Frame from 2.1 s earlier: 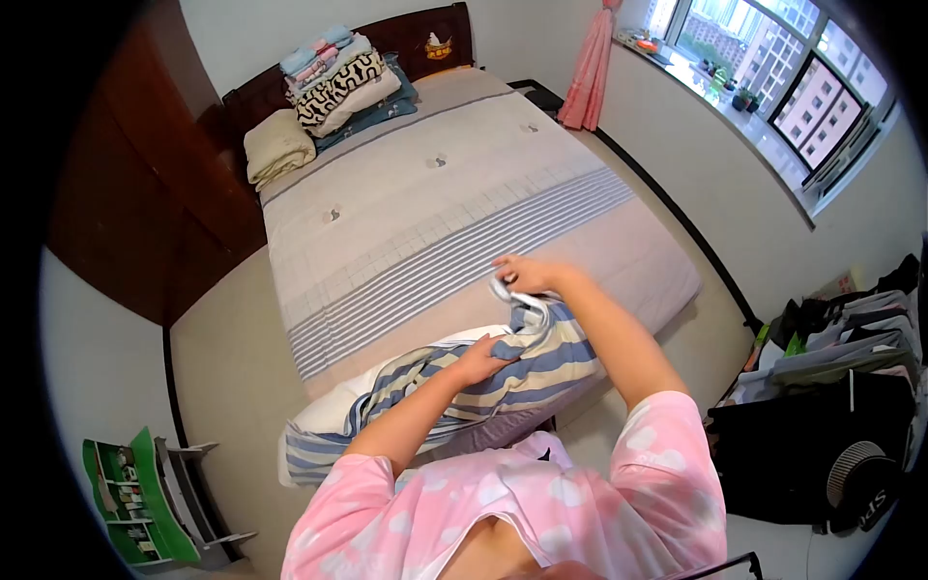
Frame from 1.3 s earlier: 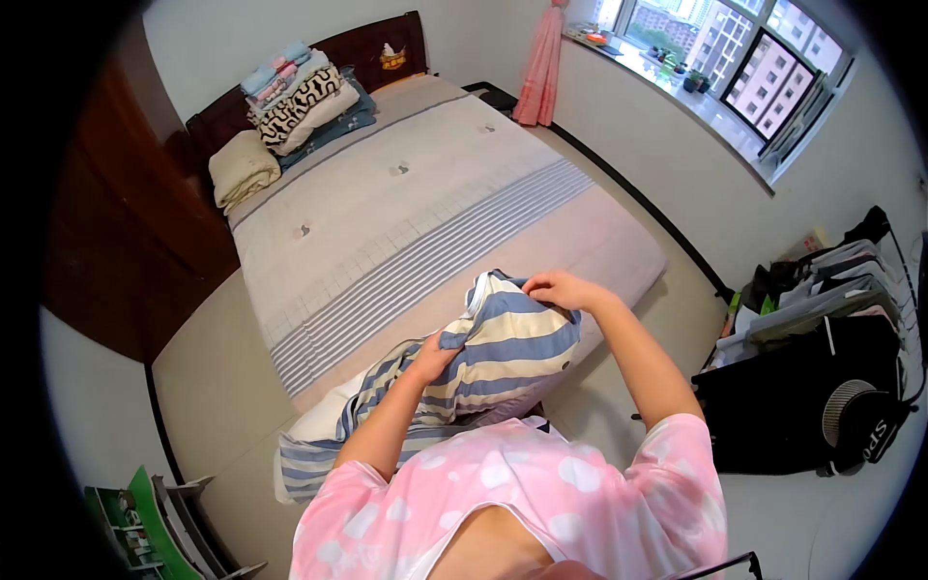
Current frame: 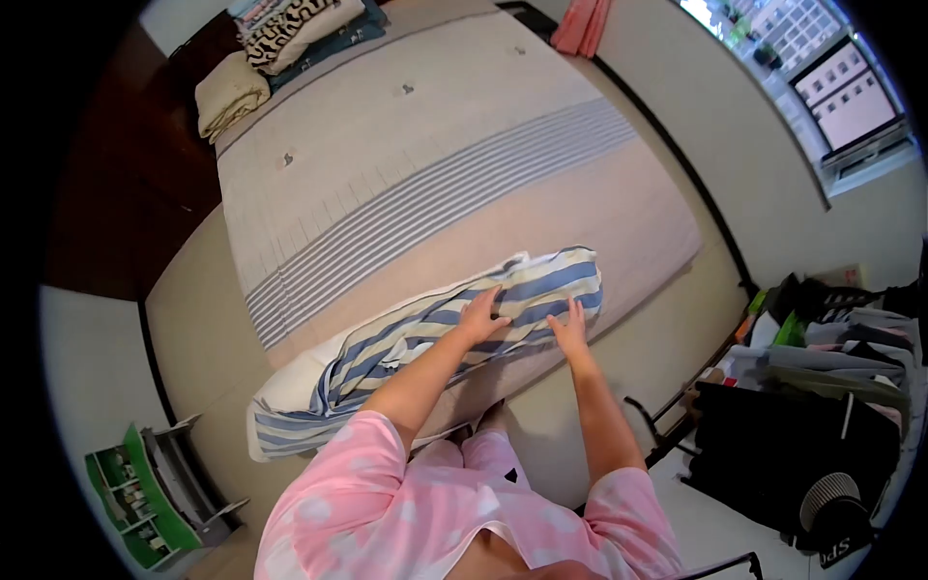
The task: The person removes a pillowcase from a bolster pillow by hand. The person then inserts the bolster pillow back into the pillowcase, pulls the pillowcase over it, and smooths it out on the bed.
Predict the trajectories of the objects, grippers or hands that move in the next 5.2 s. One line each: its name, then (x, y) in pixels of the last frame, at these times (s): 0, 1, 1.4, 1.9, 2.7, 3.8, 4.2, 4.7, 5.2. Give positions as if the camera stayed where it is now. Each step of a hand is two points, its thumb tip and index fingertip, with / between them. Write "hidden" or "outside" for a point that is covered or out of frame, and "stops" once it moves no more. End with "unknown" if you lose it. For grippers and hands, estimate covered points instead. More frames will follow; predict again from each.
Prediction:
blue and cream striped pillowcase: (457, 326) (486, 330) (487, 332) (499, 337) (518, 335) (520, 337) (519, 327) (529, 329) (525, 359)
long white bolster pillow: (413, 348) (451, 335) (456, 318) (413, 334) (403, 344) (419, 347) (418, 347) (457, 388) (471, 416)
left hand: (507, 318)/(499, 288) (494, 273)/(487, 268) (500, 256)/(495, 253) (528, 292)/(530, 292) (534, 312)/(541, 306) (556, 302)/(564, 291) (537, 285)/(548, 279) (510, 313)/(505, 307) (540, 313)/(539, 309)
right hand: (548, 319)/(569, 295) (545, 275)/(553, 278) (559, 288)/(561, 276) (540, 313)/(536, 287) (556, 324)/(566, 316) (550, 314)/(551, 307) (566, 301)/(574, 287) (588, 350)/(589, 341) (593, 372)/(594, 365)

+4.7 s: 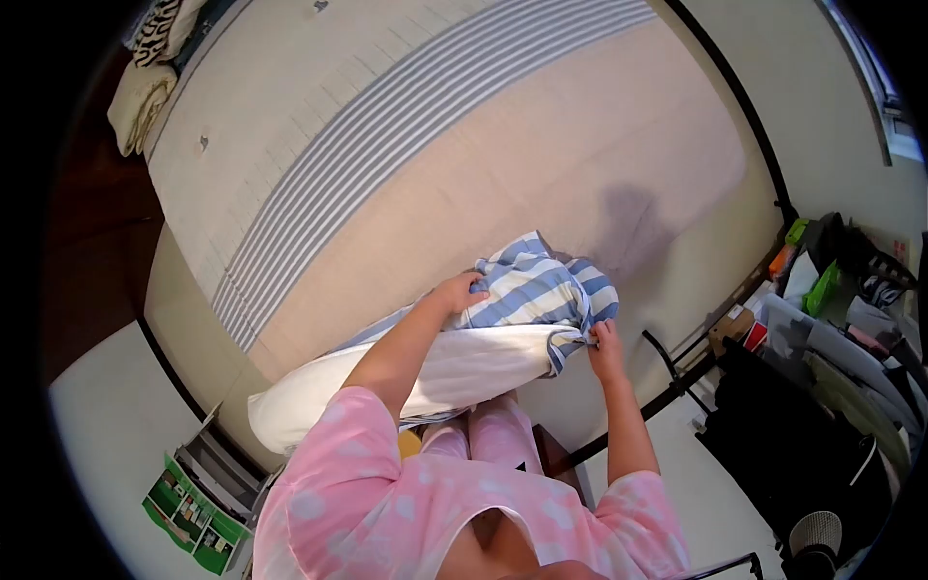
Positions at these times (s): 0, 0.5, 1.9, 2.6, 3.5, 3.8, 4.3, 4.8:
blue and cream striped pillowcase: (519, 294) (511, 331) (505, 325) (519, 251) (446, 376) (432, 382) (415, 397) (415, 397)
long white bolster pillow: (442, 367) (456, 397) (466, 389) (449, 347) (360, 330) stops
left hand: (487, 294)/(482, 280) (529, 289)/(527, 281) (526, 286)/(530, 274) (476, 310)/(462, 257) (356, 428)/(344, 408) (334, 449)/(324, 436) (346, 495)/(338, 484) (308, 517)/(300, 510)
right hand: (592, 342)/(594, 333) (600, 355)/(602, 349) (596, 334)/(604, 330) (569, 288)/(583, 281) (538, 326)/(550, 293) (501, 382)/(499, 352) (440, 472)/(426, 454) (349, 498)/(341, 490)

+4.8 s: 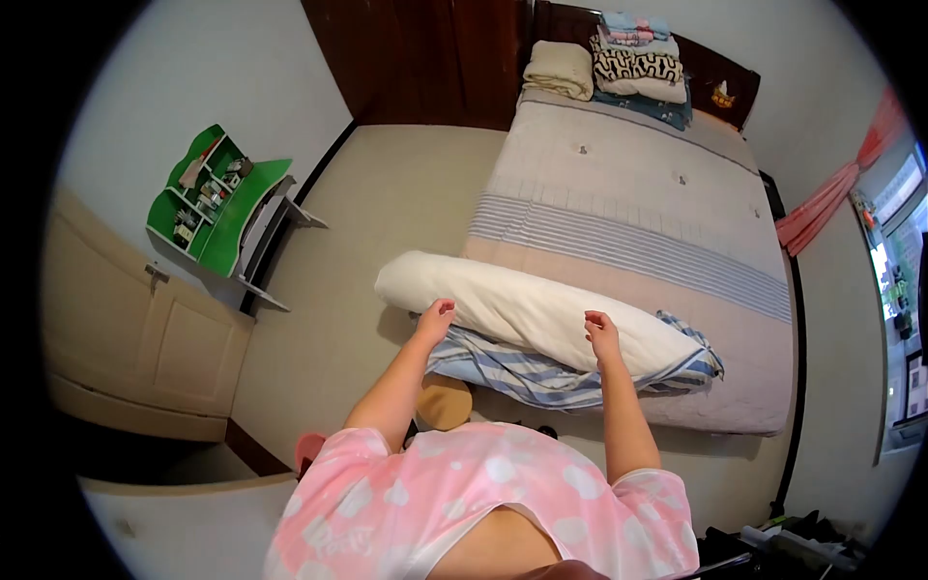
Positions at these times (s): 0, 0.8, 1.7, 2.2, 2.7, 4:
long white bolster pillow: (529, 310) (529, 310) (529, 310) (529, 310) (529, 310) (571, 361)
left hand: (453, 312)/(451, 303) (396, 307)/(400, 301) (387, 256)/(393, 251) (365, 229)/(372, 226) (418, 196)/(425, 195) (585, 321)/(619, 315)
right hand: (585, 323)/(585, 315) (490, 361)/(492, 355) (432, 313)/(435, 310) (395, 275)/(400, 274) (459, 262)/(462, 262) (619, 345)/(636, 366)

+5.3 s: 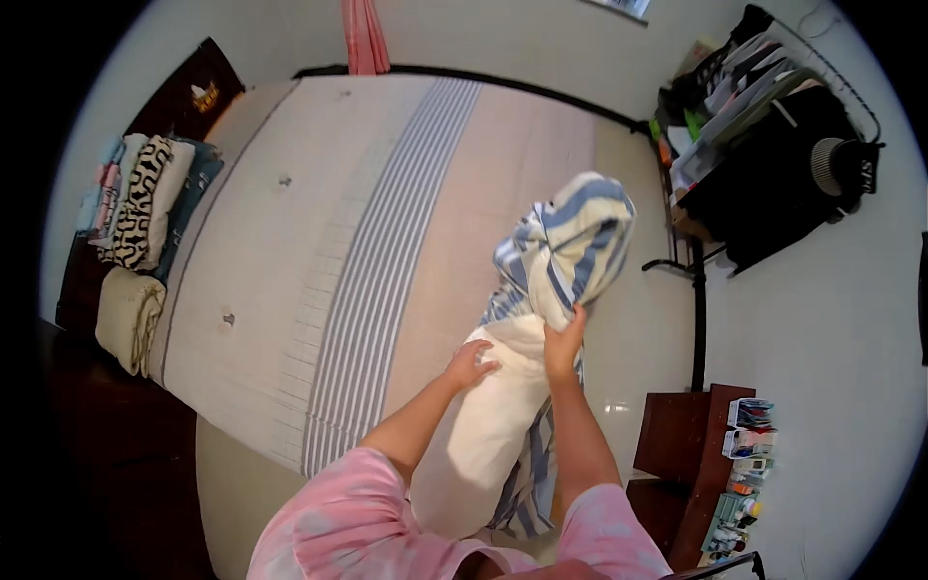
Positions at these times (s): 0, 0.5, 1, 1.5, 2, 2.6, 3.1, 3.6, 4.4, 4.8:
blue and cream striped pillowcase: (558, 268) (636, 329) (637, 355) (677, 383) (661, 429) (662, 505) (650, 422) (597, 365) (538, 286) (523, 261)
long white bolster pillow: (500, 377) (529, 453) (533, 465) (552, 481) (540, 496) (535, 546) (548, 507) (490, 487) (465, 431) (457, 408)
left hand: (497, 372)/(487, 338) (544, 502)/(587, 317) outside/(581, 558) (600, 579)/(612, 570) outside (588, 516)/(619, 499) (458, 578)/(470, 544) outside/(507, 566) (485, 463)/(464, 377) (432, 361)/(436, 326)
right hand: (545, 321)/(574, 303) (579, 563)/(674, 529) outside/(623, 573) outside/(686, 543) outside/(700, 550) outside (738, 539)/(741, 525) (670, 508)/(678, 483) (432, 477)/(497, 410) (417, 475)/(501, 390)

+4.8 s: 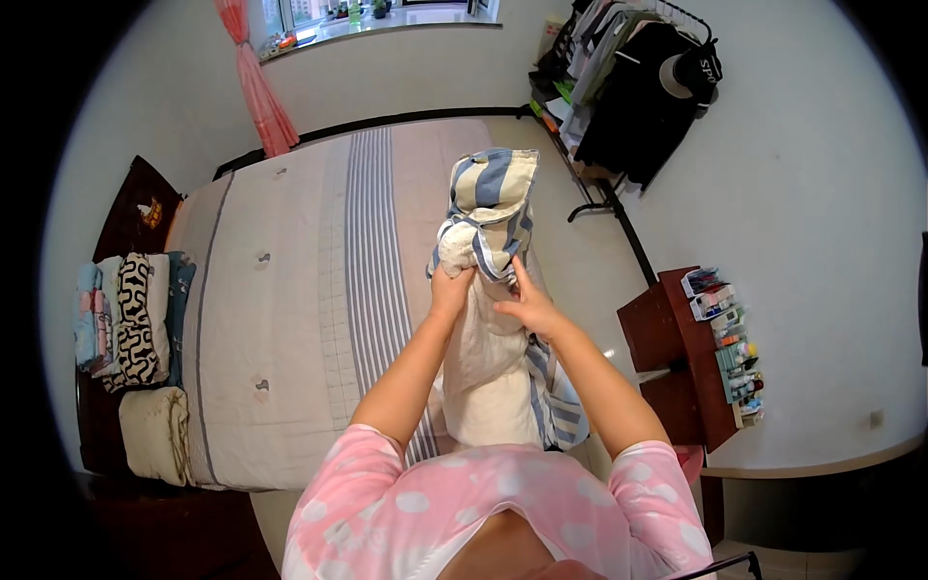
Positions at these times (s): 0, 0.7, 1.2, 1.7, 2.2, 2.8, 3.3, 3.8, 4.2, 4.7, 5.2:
blue and cream striped pillowcase: (486, 225) (532, 332) (531, 348) (530, 355) (531, 357) (546, 348) (512, 378) (529, 369) stops
long white bolster pillow: (483, 341) (481, 330) (485, 355) (485, 369) (485, 373) (511, 357) (531, 344) (547, 342) (556, 338) (561, 348) (559, 350)
left hand: (473, 265)/(466, 251) (469, 394)/(447, 382) (506, 463)/(476, 449) (516, 467)/(478, 456) (508, 468)/(479, 455) (564, 444)/(548, 426) (543, 415)/(522, 408) (554, 408)/(535, 401) (550, 420)/(531, 404) (499, 417)/(474, 412) (523, 424)/(516, 419)
right hand: (495, 306)/(512, 257) (541, 372)/(543, 354) (550, 404)/(552, 399) (536, 399)/(541, 395) (528, 400)/(529, 392) (536, 415)/(551, 396) (565, 393)/(564, 386) (560, 408)/(569, 385) (555, 418)/(551, 404) (537, 409)/(555, 391) (537, 410)/(550, 391)

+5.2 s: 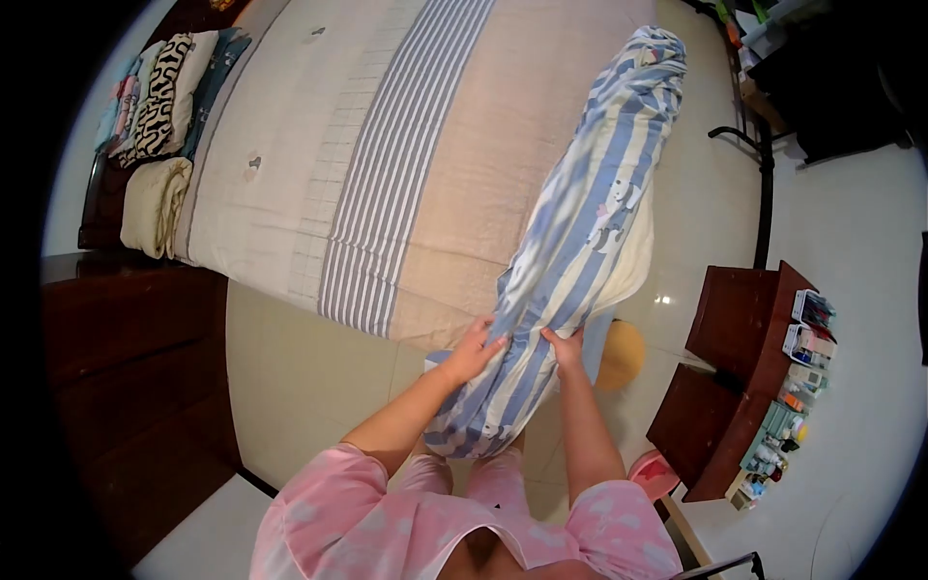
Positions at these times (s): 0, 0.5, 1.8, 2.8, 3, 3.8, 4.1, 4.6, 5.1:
blue and cream striped pillowcase: (566, 261) (572, 259) (577, 235) (519, 182) (523, 174) (480, 188) (480, 171) (491, 140) (527, 128)
long white bolster pillow: (621, 268) (624, 266) (631, 251) (556, 241) (568, 226) (556, 165) (547, 145) (555, 143) (572, 136)
left hand: (504, 343)/(501, 328) (534, 319)/(532, 309) (535, 295)/(519, 272) (497, 287)/(474, 270) (511, 284)/(494, 275) (521, 284)/(506, 277) (473, 203)/(462, 194) (491, 185)/(496, 184) (553, 249)/(558, 221)
right hand: (542, 329)/(577, 313) (547, 333)/(576, 315) (574, 304)/(590, 297) (472, 332)/(469, 317) (558, 269)/(554, 272) (513, 188)/(513, 159) (508, 189)/(512, 158) (524, 151)/(523, 158) (582, 132)/(578, 137)

